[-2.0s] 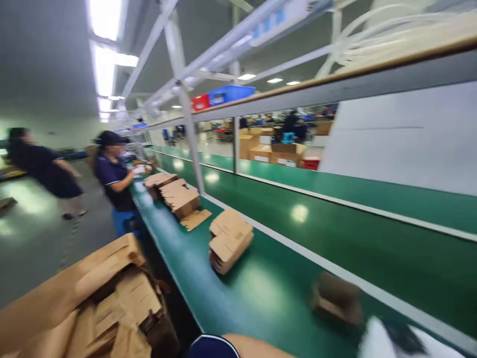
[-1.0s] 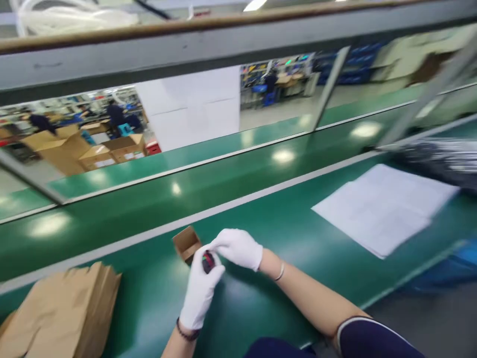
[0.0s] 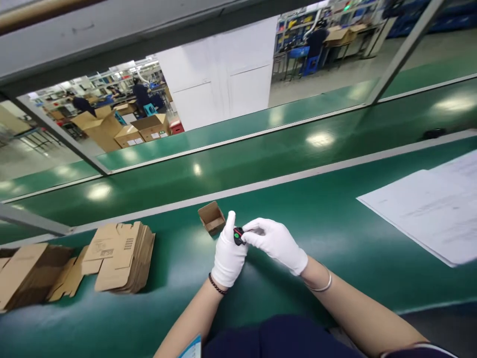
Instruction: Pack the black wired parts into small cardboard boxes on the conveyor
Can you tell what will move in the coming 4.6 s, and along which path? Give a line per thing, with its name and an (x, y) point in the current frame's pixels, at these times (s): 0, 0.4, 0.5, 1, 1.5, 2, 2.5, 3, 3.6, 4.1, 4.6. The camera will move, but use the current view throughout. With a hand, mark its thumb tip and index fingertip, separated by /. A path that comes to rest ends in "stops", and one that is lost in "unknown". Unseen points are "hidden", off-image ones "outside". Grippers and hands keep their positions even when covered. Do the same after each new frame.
black wired part: (238, 236) (229, 231) (228, 230) (217, 228) (214, 220) (210, 221) (209, 223) (211, 219) hidden hidden hidden
small brown cardboard box: (212, 219) (212, 219) (212, 219) (212, 219) (212, 219) (206, 215) (206, 214) (203, 218) (216, 175) (167, 184) (167, 184)
small brown cardboard box: (113, 253) (113, 253) (113, 253) (113, 253) (113, 253) (113, 253) (113, 253) (113, 253) (129, 244) (113, 243) (159, 234)
right hand: (244, 232)/(242, 230) (233, 242)/(231, 236) (233, 235)/(232, 234) (221, 233)/(220, 225) (215, 216)/(215, 216) (216, 224)/(216, 222) (215, 223)/(214, 224) (218, 222)/(215, 219) (230, 174)/(228, 180) unknown

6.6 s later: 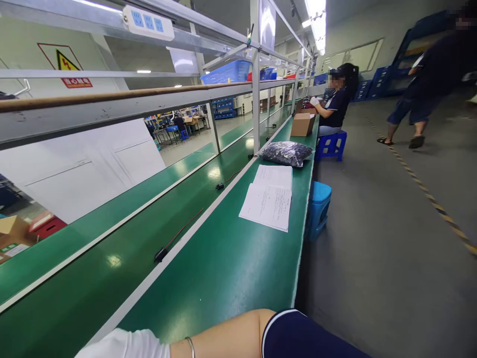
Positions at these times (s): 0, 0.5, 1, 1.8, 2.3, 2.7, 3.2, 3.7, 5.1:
black wired part: (220, 186) (220, 186) (220, 186) (220, 186) (220, 186) (161, 241) outside outside outside

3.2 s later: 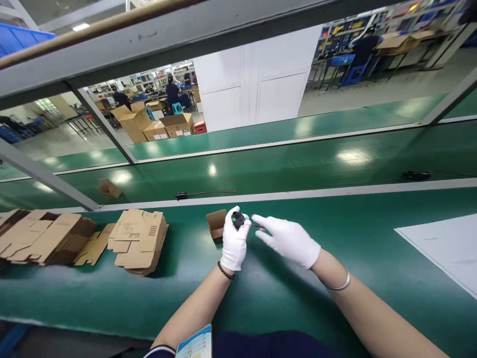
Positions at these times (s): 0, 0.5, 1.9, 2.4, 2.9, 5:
small brown cardboard box: (217, 225) (217, 225) (217, 225) (213, 223) (217, 221) (182, 189)
black wired part: (238, 220) (256, 244) (227, 235) (207, 233) (206, 229) hidden
small brown cardboard box: (136, 236) (136, 236) (136, 236) (136, 236) (136, 236) (216, 236)
left hand: (249, 218)/(239, 206) (270, 255)/(260, 223) (244, 239)/(221, 218) (223, 235)/(215, 213) (220, 235)/(213, 215) (205, 223)/(201, 211)
right hand: (259, 229)/(252, 219) (257, 216)/(252, 218) (236, 229)/(230, 226) (223, 230)/(220, 229) (222, 236)/(220, 234) (217, 218)/(219, 209)

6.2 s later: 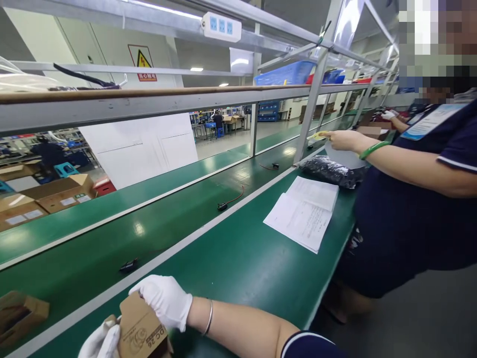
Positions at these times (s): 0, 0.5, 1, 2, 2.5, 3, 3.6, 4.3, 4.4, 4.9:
small brown cardboard box: (142, 329) (119, 321) (136, 304) (141, 286) (108, 329) (108, 329) (108, 329) (108, 329) (108, 329) (115, 330)
black wired part: (223, 207) (223, 207) (223, 207) (223, 207) (160, 243) (123, 295) (142, 321) (125, 335) (112, 343) (104, 337)
right hand: (138, 295)/(128, 297) (122, 319)/(107, 315) (134, 297)/(135, 290) (143, 297)/(136, 299) (168, 239)/(166, 232) (160, 288)/(154, 276) (162, 286)/(157, 287) (150, 318)/(150, 294) (143, 325)/(141, 314) (131, 308)/(129, 310)

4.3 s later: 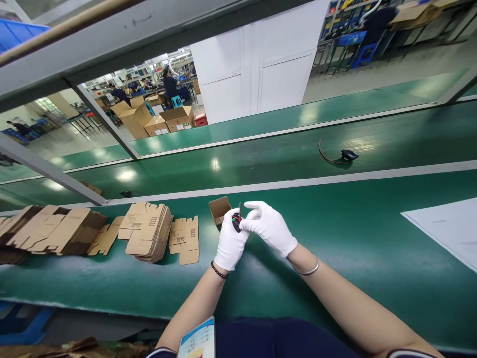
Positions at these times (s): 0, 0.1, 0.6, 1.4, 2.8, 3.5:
small brown cardboard box: (220, 211) (220, 211) (220, 214) (214, 217) (217, 174) (195, 174)
black wired part: (237, 221) (231, 219) (222, 213) (214, 222) (218, 175) (195, 176)
flat cardboard box blank: (185, 238) (185, 238) (185, 238) (185, 238) (184, 233) (209, 238)
left hand: (246, 223)/(238, 208) (239, 220)/(230, 207) (230, 226)/(201, 202) (224, 221)/(220, 207) (202, 246)/(183, 231) (197, 223)/(197, 213)
right hand: (241, 222)/(241, 208) (236, 222)/(234, 216) (226, 209)/(224, 209) (221, 219)/(219, 218) (223, 179)/(222, 181) (213, 213)/(217, 212)

